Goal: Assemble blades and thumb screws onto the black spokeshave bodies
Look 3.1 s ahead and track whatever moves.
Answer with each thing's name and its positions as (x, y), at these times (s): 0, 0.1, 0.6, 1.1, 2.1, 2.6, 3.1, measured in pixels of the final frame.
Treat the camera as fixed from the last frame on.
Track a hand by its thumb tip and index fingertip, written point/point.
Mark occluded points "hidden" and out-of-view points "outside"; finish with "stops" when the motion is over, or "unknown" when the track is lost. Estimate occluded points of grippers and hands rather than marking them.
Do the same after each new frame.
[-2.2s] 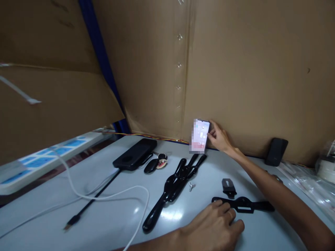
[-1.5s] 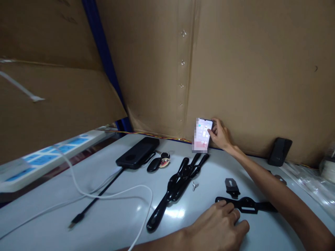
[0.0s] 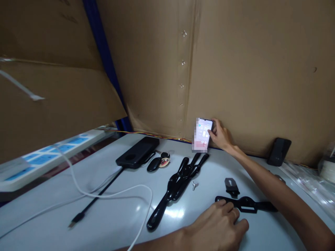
right hand: (209, 131)/(210, 120) (209, 131)/(210, 120) (210, 131)/(210, 120) (210, 135)/(209, 122) (213, 155)/(200, 149) stops

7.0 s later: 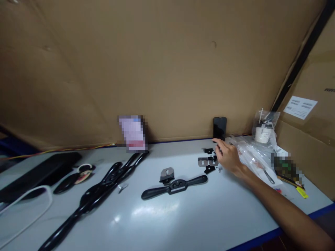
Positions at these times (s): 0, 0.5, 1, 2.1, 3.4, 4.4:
black spokeshave body: (177, 186) (177, 186) (177, 186) (183, 195) stops
slotted steel blade: hidden (217, 153) hidden (224, 157) (193, 175) (186, 184)
right hand: (218, 146)/(211, 140) (220, 145)/(214, 144) (213, 152)/(207, 153) (225, 161)/(222, 155) (192, 177)/(192, 170) (187, 186)/(188, 182)

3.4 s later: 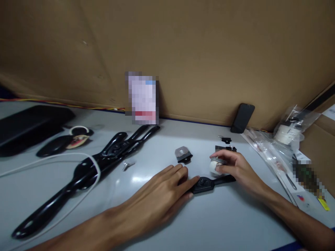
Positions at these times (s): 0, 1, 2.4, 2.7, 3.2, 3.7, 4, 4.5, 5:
slotted steel blade: (216, 167) (207, 175) (211, 170) (206, 176) (203, 179) stops
left hand: (189, 189)/(199, 183) (188, 189)/(191, 191) (185, 187)/(198, 185) (182, 188)/(197, 185) (183, 189)/(195, 188) (183, 186)/(197, 186) (179, 186)/(198, 183) stops
right hand: (216, 168)/(214, 160) (208, 178)/(210, 174) (211, 172)/(208, 164) (209, 173)/(204, 168) (206, 173)/(197, 174) (202, 196)/(193, 175) (202, 192)/(195, 175) (235, 146)/(231, 149) (231, 165)/(226, 161)

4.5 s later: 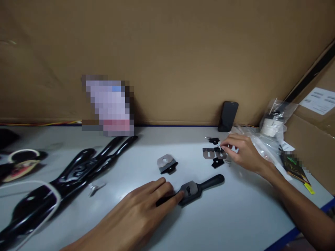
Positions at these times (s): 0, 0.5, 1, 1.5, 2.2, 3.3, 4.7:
black blade clamp cap: (217, 163) (218, 165) (199, 174) (186, 189) (190, 188) (187, 187) (180, 185)
silver thumb screw: (228, 162) (228, 162) (228, 162) (228, 162) (228, 162) (216, 158) hidden
left hand: (159, 199)/(186, 197) (162, 199)/(185, 195) (159, 204)/(181, 199) (165, 200)/(181, 196) (155, 203)/(187, 195) (161, 200)/(184, 189) (174, 195)/(176, 203)
right hand: (222, 146)/(218, 149) (221, 166)/(215, 162) (203, 173)/(197, 165) (192, 187)/(197, 186) (227, 159)/(227, 160) (220, 156)/(210, 158) (188, 180)/(178, 184)

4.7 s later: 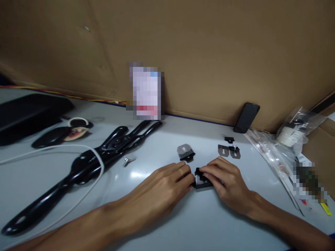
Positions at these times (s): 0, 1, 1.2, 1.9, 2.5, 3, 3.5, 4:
black blade clamp cap: (200, 174) (203, 175) (203, 175) (204, 174) (206, 175) (209, 177) (208, 175) (205, 176)
left hand: (192, 183)/(191, 190) (186, 180)/(191, 192) (186, 180)/(195, 186) (186, 181)/(196, 181) (189, 182)/(194, 186) (181, 182)/(195, 188) (178, 181)/(192, 191) (186, 179)/(193, 188)
right hand: (205, 171)/(196, 173) (207, 172)/(198, 172) (207, 172)/(199, 172) (211, 176)/(203, 168) (199, 173)/(199, 173) (208, 163)/(212, 170) (210, 172)/(203, 169) (216, 172)/(210, 172)

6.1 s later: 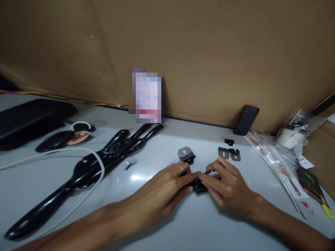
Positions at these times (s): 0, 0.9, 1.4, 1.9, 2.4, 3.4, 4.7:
silver thumb screw: hidden hidden (201, 179) (202, 180) (203, 179) (205, 185) (200, 175)
left hand: (189, 183)/(198, 186) (191, 185)/(200, 184) (191, 189)/(200, 183) (191, 185)/(201, 182) (191, 185)/(198, 186) (190, 185)/(200, 184) (188, 185)/(199, 178)
right hand: (206, 178)/(200, 181) (207, 179)/(197, 180) (211, 178)/(201, 181) (207, 180)/(201, 180) (208, 175)/(206, 184) (215, 172)/(211, 181) (207, 175)/(200, 181)

